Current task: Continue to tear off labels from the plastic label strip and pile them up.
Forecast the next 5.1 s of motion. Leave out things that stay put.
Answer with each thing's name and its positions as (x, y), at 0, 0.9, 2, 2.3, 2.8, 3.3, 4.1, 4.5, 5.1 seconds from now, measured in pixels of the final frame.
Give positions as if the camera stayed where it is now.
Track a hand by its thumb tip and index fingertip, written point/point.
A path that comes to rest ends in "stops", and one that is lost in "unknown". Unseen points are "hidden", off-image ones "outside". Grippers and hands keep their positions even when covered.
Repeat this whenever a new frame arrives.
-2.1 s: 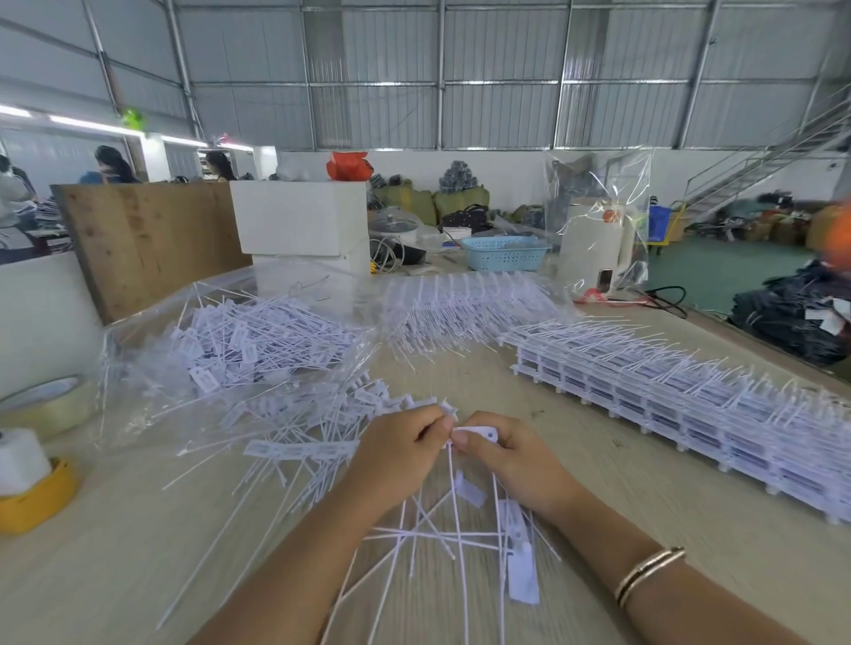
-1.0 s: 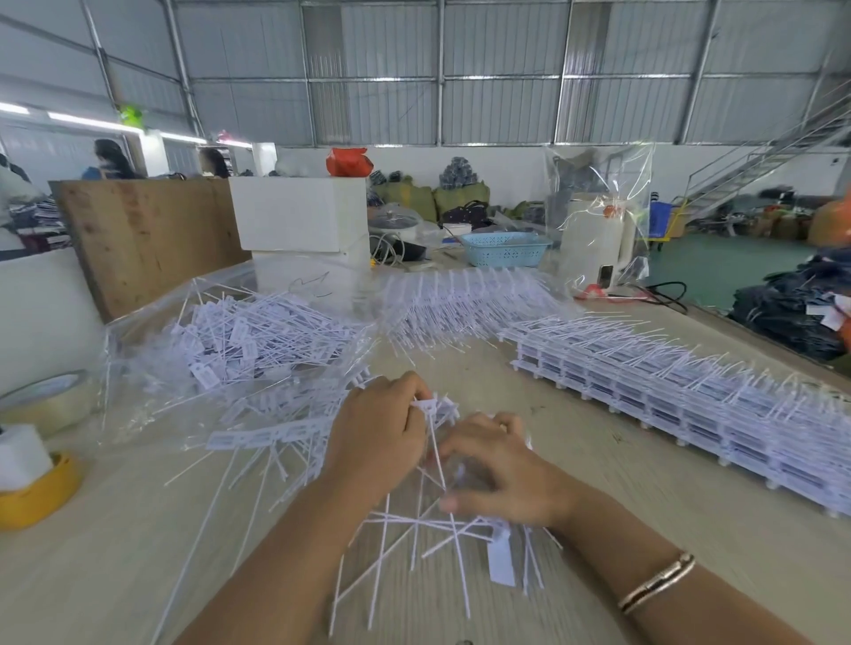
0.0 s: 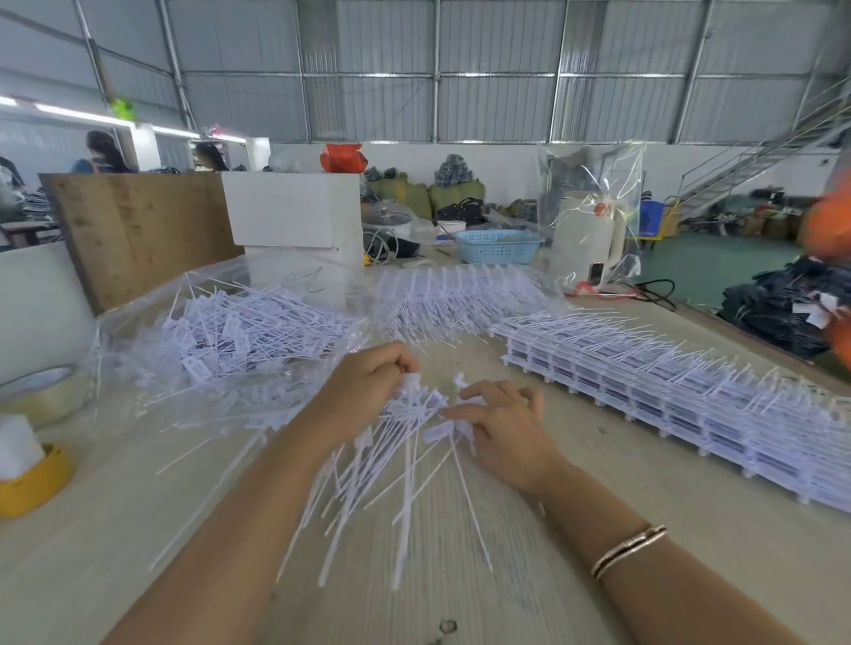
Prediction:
white plastic label strip: (339, 406) (424, 410) (420, 413) (426, 410) (435, 401) (421, 397) (430, 415) (396, 392) (432, 410)
left hand: (398, 369)/(418, 383) (431, 386)/(425, 420) (430, 397)/(414, 427) (430, 385)/(431, 419) (433, 377)/(436, 417) (420, 390)/(429, 414) (438, 393)/(436, 428) (393, 368)/(397, 403) (436, 411)/(444, 400)
right hand: (466, 418)/(431, 412) (436, 410)/(434, 418) (447, 402)/(450, 421) (446, 408)/(439, 409) (457, 389)/(452, 401) (486, 375)/(493, 352) (443, 406)/(452, 426) (494, 372)/(494, 395) (437, 404)/(442, 418)

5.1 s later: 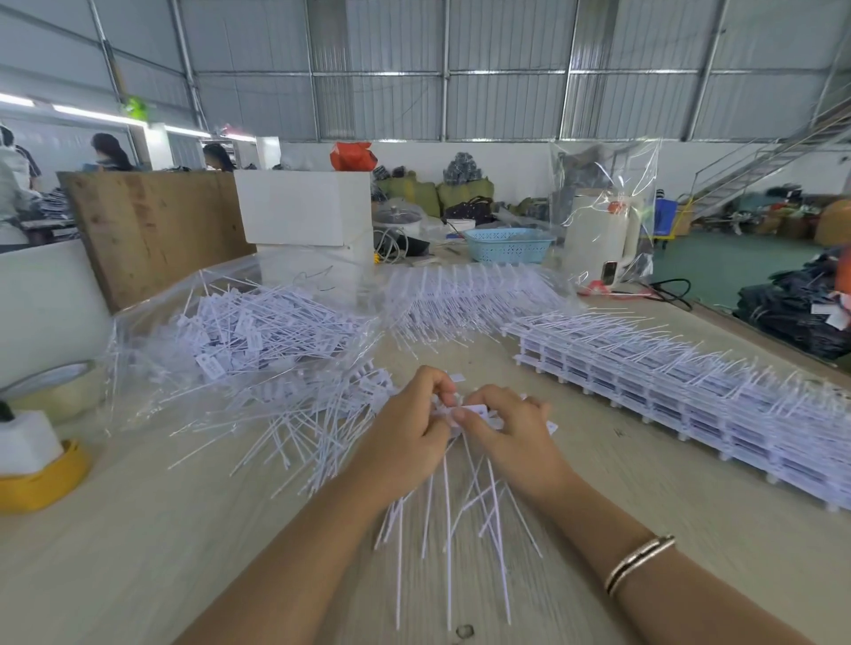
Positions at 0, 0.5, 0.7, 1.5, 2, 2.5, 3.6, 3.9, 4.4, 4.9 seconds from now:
white plastic label strip: (445, 410) (457, 414) (451, 413) (461, 422) (460, 409) (446, 399) hidden hidden hidden hidden
pile of loose white plastic labels: (452, 455) (452, 455) (452, 455) (452, 455) (452, 455) (452, 455) (445, 428) (437, 416) (433, 404) (409, 395)
left hand: (449, 411)/(458, 400) (454, 399)/(429, 436) (448, 388)/(464, 418) (451, 423)/(470, 402) (449, 396)/(454, 429) (438, 386)/(456, 404) (397, 413)/(379, 400) (415, 408)/(404, 396) (419, 426)/(402, 424) (467, 447)/(473, 401)
right hand: (451, 404)/(456, 418) (456, 414)/(455, 428) (453, 408)/(452, 419) (468, 395)/(455, 391) (467, 408)/(470, 426) (466, 397)/(459, 410) (494, 434)/(503, 439) (445, 427)/(452, 385) (461, 435)/(468, 418) (527, 409)/(501, 416)

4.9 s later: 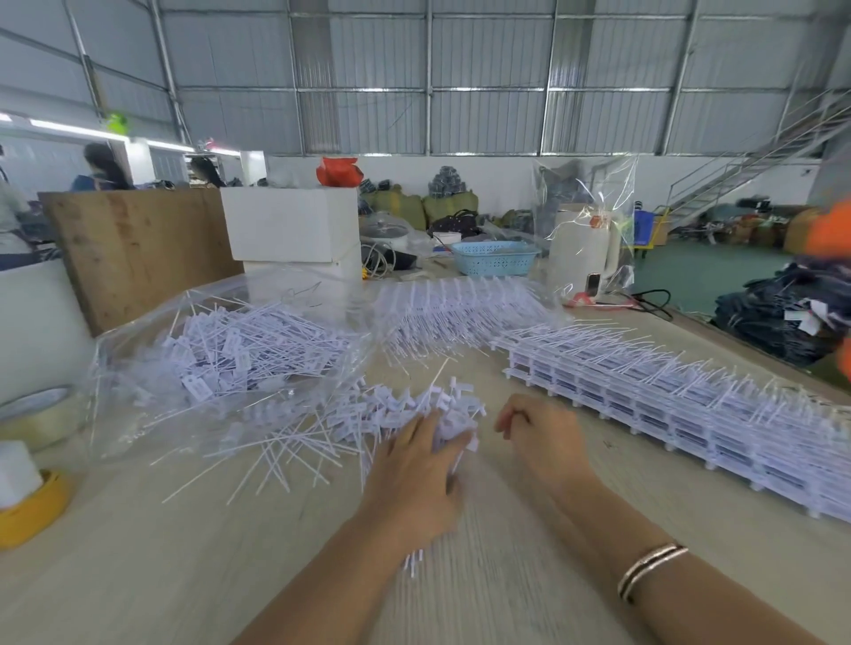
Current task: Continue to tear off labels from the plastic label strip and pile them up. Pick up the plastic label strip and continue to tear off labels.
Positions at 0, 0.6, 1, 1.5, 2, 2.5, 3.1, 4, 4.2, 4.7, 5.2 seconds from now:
white plastic label strip: hidden (663, 441) (657, 443) (553, 531) (457, 341) (428, 402) (333, 466) (314, 478) (309, 476) (308, 474) (318, 474)
pile of loose white plastic labels: (406, 419) (404, 418) (435, 463) stops
left hand: (460, 463)/(466, 416) (444, 454)/(444, 412) (448, 455)/(447, 411) (458, 391)/(482, 415) (428, 350)/(435, 367) (410, 392)/(399, 417) (455, 420)/(437, 458) (432, 387)/(438, 434) (435, 418)/(443, 440) (431, 438)/(449, 419) (442, 418)/(425, 461)
right hand: (519, 423)/(493, 432) (583, 397)/(578, 389) (578, 401)/(565, 381) (488, 404)/(483, 423) (561, 324)/(537, 332) (493, 418)/(478, 429) (470, 447)/(478, 459) (499, 399)/(497, 404) (487, 404)/(490, 391) (442, 422)/(438, 430) (446, 443)/(450, 459)

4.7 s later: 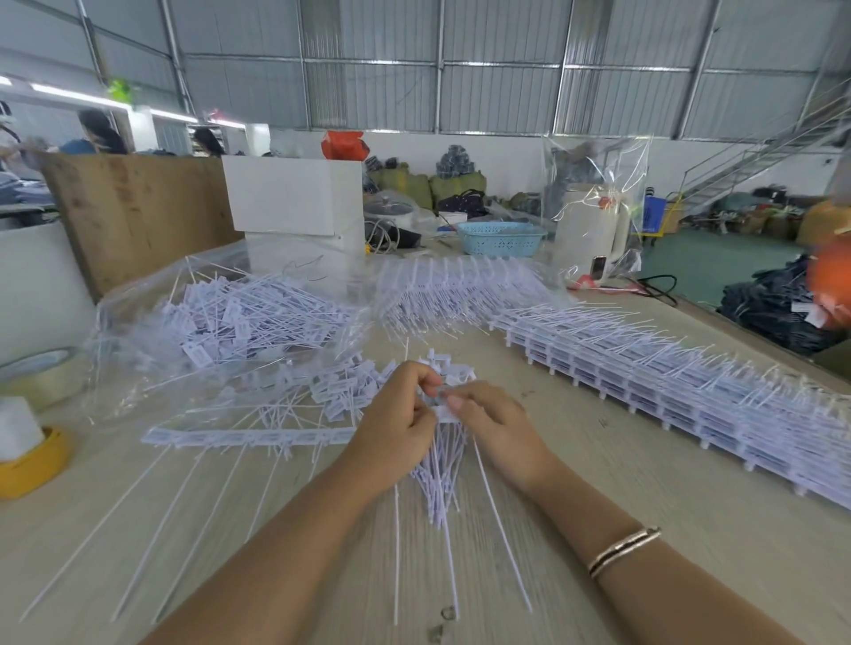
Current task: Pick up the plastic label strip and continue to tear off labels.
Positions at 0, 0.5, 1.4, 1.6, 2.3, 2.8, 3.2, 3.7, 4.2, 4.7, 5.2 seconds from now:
white plastic label strip: (306, 436) (316, 437) (304, 439) (309, 431) (332, 441) (337, 438) (313, 434) (327, 415) (326, 443) (313, 434) (316, 418)
left hand: (428, 408)/(446, 389) (439, 388)/(421, 428) (422, 401)/(431, 393) (434, 402)/(437, 393) (438, 388)/(442, 423) (443, 380)/(437, 426) (423, 386)/(425, 419) (434, 395)/(441, 377) (433, 393)/(424, 421) (417, 394)/(420, 414) (414, 376)/(400, 410)
right hand: (439, 392)/(435, 399) (442, 412)/(446, 427) (458, 384)/(445, 391) (437, 410)/(448, 422) (443, 403)/(444, 421) (448, 394)/(442, 418) (474, 372)/(486, 377) (447, 394)/(439, 412) (436, 407)/(434, 417) (480, 365)/(510, 348) (444, 399)/(450, 416)

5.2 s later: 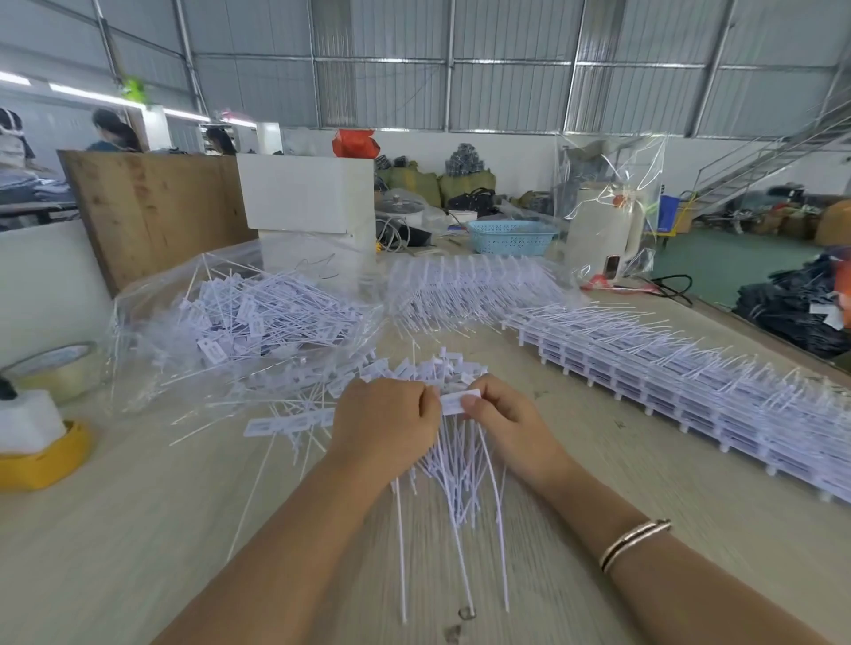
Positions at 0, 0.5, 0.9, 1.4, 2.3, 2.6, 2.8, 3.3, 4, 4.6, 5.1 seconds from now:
white plastic label strip: (332, 416) (349, 431) (339, 437) (372, 415) (388, 371) (352, 349) (362, 345) (421, 398) (394, 378) (423, 386) (431, 372)
left hand: (430, 375)/(416, 409) (441, 374)/(446, 414) (431, 396)/(448, 396) (442, 383)/(434, 404) (394, 347)/(397, 376) (349, 347)/(358, 349) (356, 352)/(361, 353) (421, 386)/(407, 417) (397, 362)/(394, 400) (408, 371)/(393, 412) (423, 352)/(420, 400)
right hand: (460, 399)/(466, 416) (460, 388)/(474, 407) (500, 365)/(496, 343) (469, 389)/(471, 405) (485, 344)/(483, 369) (372, 363)/(392, 374) (369, 351)/(394, 336) (430, 383)/(445, 412) (442, 371)/(450, 374) (444, 373)/(442, 396) (427, 361)/(430, 375)

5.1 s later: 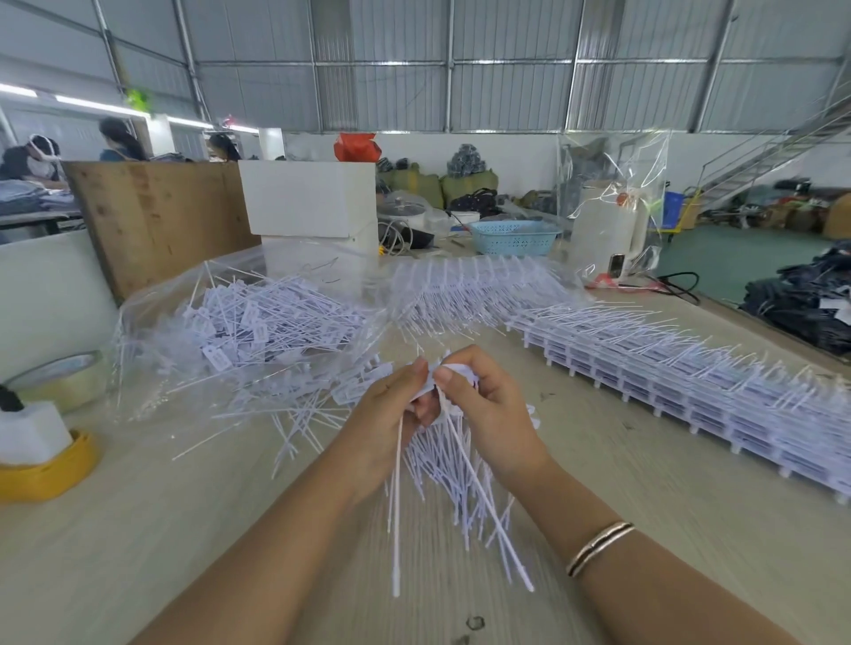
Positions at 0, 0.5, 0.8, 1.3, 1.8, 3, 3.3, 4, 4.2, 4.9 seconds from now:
white plastic label strip: (436, 378) (433, 398) (367, 354) (422, 392) (444, 402) hidden hidden hidden hidden hidden
pile of loose white plastic labels: (445, 436) (445, 436) (445, 436) (445, 436) (445, 436) (445, 436) (432, 425) (378, 406) (381, 413) (386, 416)
left hand: (427, 358)/(425, 406) (425, 370)/(412, 423) (367, 339)/(367, 379) (413, 368)/(421, 377) (426, 376)/(428, 416) (456, 342)/(450, 360) (368, 409)/(358, 405) (334, 429)/(314, 416) (333, 436)/(326, 432) (334, 421)/(336, 442)
right hand: (432, 366)/(435, 380) (432, 392)/(442, 405) (478, 348)/(480, 371) (416, 388)/(429, 416) (431, 396)/(441, 418) (501, 359)/(502, 359) (453, 415)/(506, 372) (414, 420)/(452, 364) (428, 422)/(465, 365) (416, 427)/(460, 382)

